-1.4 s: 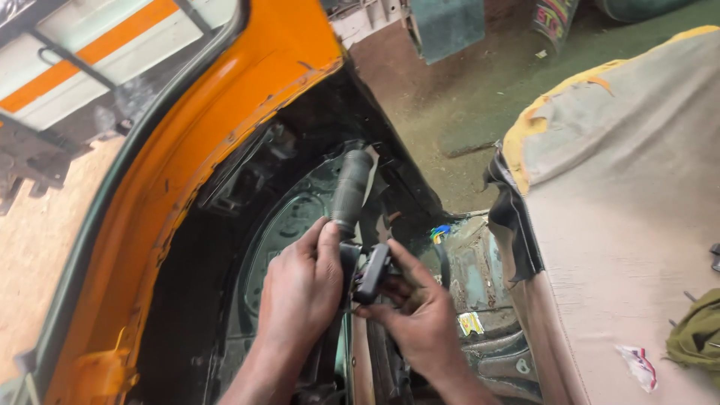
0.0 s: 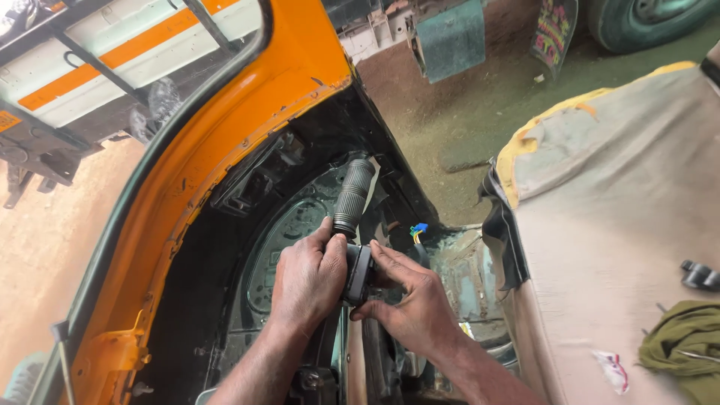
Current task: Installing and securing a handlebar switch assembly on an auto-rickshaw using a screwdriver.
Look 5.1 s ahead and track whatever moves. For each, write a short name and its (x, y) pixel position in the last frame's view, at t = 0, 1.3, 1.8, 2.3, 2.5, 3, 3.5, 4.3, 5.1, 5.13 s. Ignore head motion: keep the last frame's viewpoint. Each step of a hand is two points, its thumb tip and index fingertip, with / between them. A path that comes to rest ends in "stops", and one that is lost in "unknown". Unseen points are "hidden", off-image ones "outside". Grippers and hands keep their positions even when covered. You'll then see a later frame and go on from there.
black switch assembly with wires: (359, 273) (459, 262) (485, 246) (478, 239) (472, 238) (474, 241) (471, 246) (474, 253) stops
left hand: (338, 236)/(328, 219) (369, 252)/(364, 235) (433, 293)/(425, 282) (460, 249)/(458, 250) (463, 261)/(461, 256) (456, 251)/(454, 257) (449, 260)/(450, 258) (451, 265)/(455, 241) (462, 253)/(460, 252) (462, 253)/(459, 252)
right hand: (358, 316)/(373, 244) (485, 262)/(454, 234) (519, 239)/(482, 226) (510, 231)/(474, 223) (505, 230)/(468, 226) (505, 232)/(464, 232) (498, 238)/(467, 234) (506, 245)/(468, 236) (494, 249)/(465, 238) (494, 249)/(464, 239)

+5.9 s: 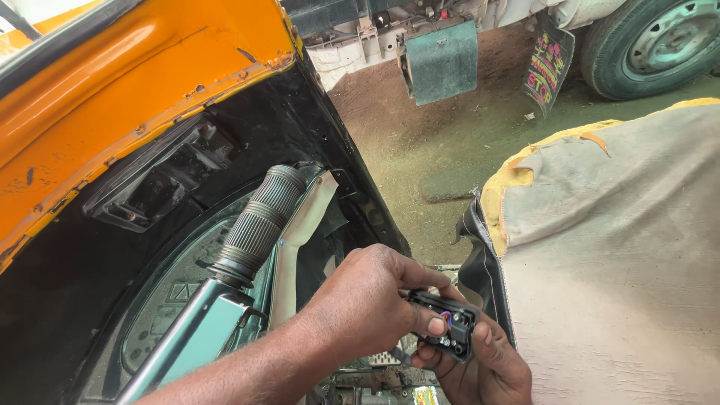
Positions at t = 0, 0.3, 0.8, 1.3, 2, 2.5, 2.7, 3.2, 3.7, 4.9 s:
black switch assembly with wires: (446, 324) (449, 330) (434, 313) (368, 381) (320, 350) (311, 372) (299, 361) (268, 356) (309, 352) (278, 355)
handlebar with ribbed grip: (259, 225) (259, 225) (276, 213) (292, 202) (277, 189) (279, 189) (277, 189) (277, 190) (273, 183) (273, 180)
left hand: (444, 334)/(452, 295) (442, 337)/(443, 291) (426, 199)/(410, 197) (321, 228)/(312, 195) (291, 225)/(300, 178) (290, 227)/(301, 180) (288, 225)/(300, 179) (286, 227)/(299, 180) (283, 222)/(292, 172) (286, 222)/(286, 165)
right hand: (488, 319)/(439, 290) (490, 323)/(443, 296) (462, 338)/(438, 282) outside/(370, 323) (308, 399)/(339, 295) (344, 369)/(325, 317) (286, 404)/(324, 310) outside/(302, 299) (358, 404)/(345, 353) outside/(297, 312)

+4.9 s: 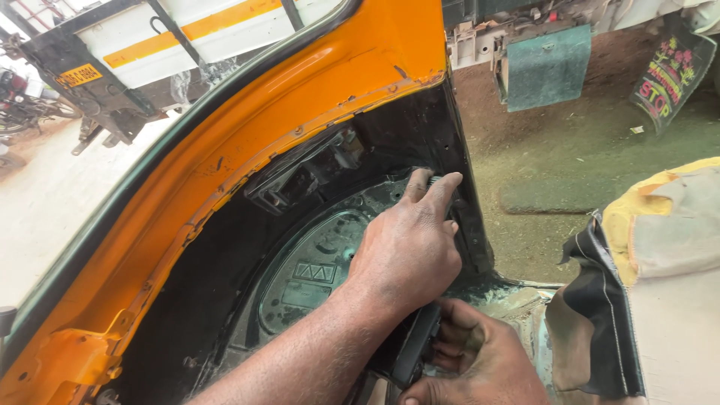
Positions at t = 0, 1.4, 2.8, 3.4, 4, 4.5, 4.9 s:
black switch assembly with wires: (416, 344) (417, 342) (406, 342) (414, 347) (404, 351) (410, 363) (414, 362)
handlebar with ribbed grip: (435, 187) hidden (421, 199) (405, 230) (414, 246) stops
left hand: (449, 227)/(449, 174) (447, 227)/(442, 171) (459, 251)/(465, 217) (385, 399)/(424, 307) outside/(421, 306) outside/(426, 320) outside/(436, 313)
right hand: (409, 389)/(422, 307) (411, 381)/(437, 300) (399, 394)/(478, 271) (424, 371)/(475, 254) outside outside outside

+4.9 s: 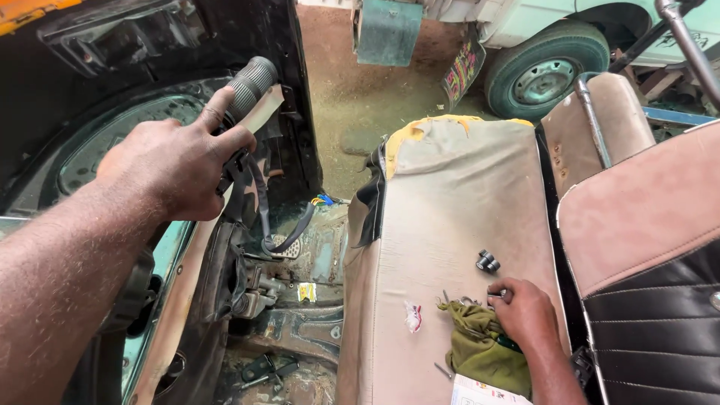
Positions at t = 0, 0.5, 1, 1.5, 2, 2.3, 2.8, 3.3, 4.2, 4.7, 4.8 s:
black switch assembly with wires: (229, 174) (237, 171) (245, 168) (239, 164) (238, 162) (238, 161) (245, 164) (250, 167) (225, 151) (203, 157) (209, 157)
screwdriver: hidden hidden hidden hidden hidden hidden (513, 378) (502, 317) hidden hidden hidden
small metal screw: (495, 296) (407, 243) (273, 164) (254, 159) hidden hidden hidden hidden hidden hidden hidden
olive green cloth: (486, 349) (486, 349) (486, 349) (486, 349) (486, 349) (486, 349) (504, 342) (491, 347) hidden hidden hidden
handlebar with ribbed grip: (244, 89) (248, 78) (252, 86) (246, 83) (265, 89) (250, 79) (255, 83) (262, 84) (249, 100) (218, 90) (221, 86)
left hand: (187, 202)/(252, 148) (208, 210)/(245, 151) (203, 203)/(253, 150) (200, 205)/(247, 145) (221, 211)/(258, 154) (198, 197)/(250, 145) (208, 200)/(258, 144) (211, 204)/(265, 146) (224, 176)/(245, 151) (178, 182)/(218, 147) (173, 181)/(218, 140)
right hand: (491, 300)/(493, 290) (467, 294)/(471, 288) (291, 173)/(288, 165) (258, 161)/(260, 153) (281, 151)/(283, 178) (473, 292)/(475, 281) (520, 379)/(511, 364) (499, 322)/(503, 306) unknown

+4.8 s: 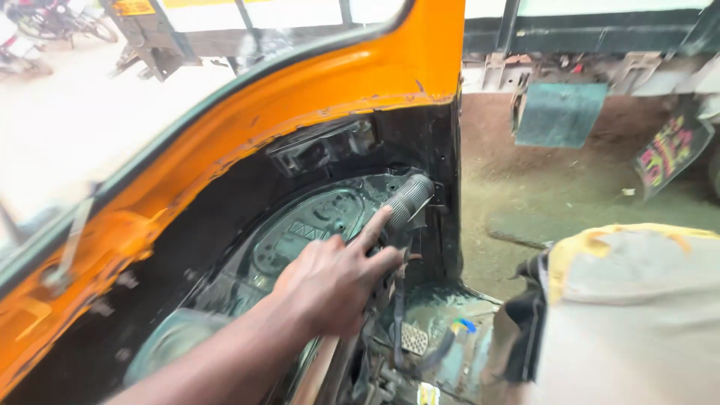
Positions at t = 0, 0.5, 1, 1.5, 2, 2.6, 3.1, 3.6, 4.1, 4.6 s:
black switch assembly with wires: (384, 287) (394, 308) (400, 318) (401, 317) (398, 314) (400, 315) (398, 315) (396, 317) (401, 316) (406, 317)
screwdriver: hidden (502, 379) (489, 372) (487, 367) (487, 361) (489, 361) (486, 351) (484, 349) (478, 359) (484, 354)
handlebar with ribbed grip: (406, 202) (416, 217) (419, 226) stops
left hand: (343, 316)/(395, 265) (341, 355)/(404, 296) (342, 366)/(406, 303) (338, 366)/(405, 301) (341, 368)/(408, 300) (341, 366)/(405, 296) (340, 364)/(405, 296) (339, 363)/(399, 294) (348, 352)/(396, 292) (350, 371)/(410, 295)

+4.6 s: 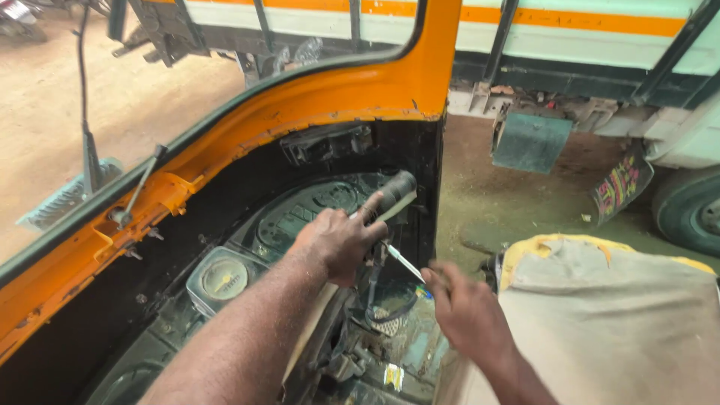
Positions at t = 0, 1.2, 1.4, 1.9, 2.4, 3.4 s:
left hand: (334, 279)/(381, 235) (334, 279)/(374, 237) (352, 274)/(375, 236) (352, 283)/(376, 243) (405, 283)/(384, 287) (377, 257)/(374, 250)
right hand: (423, 277)/(434, 274) (435, 294)/(437, 266) (436, 294)/(434, 263) (448, 303)/(426, 269) (439, 300)/(430, 268) (423, 303)/(426, 277)

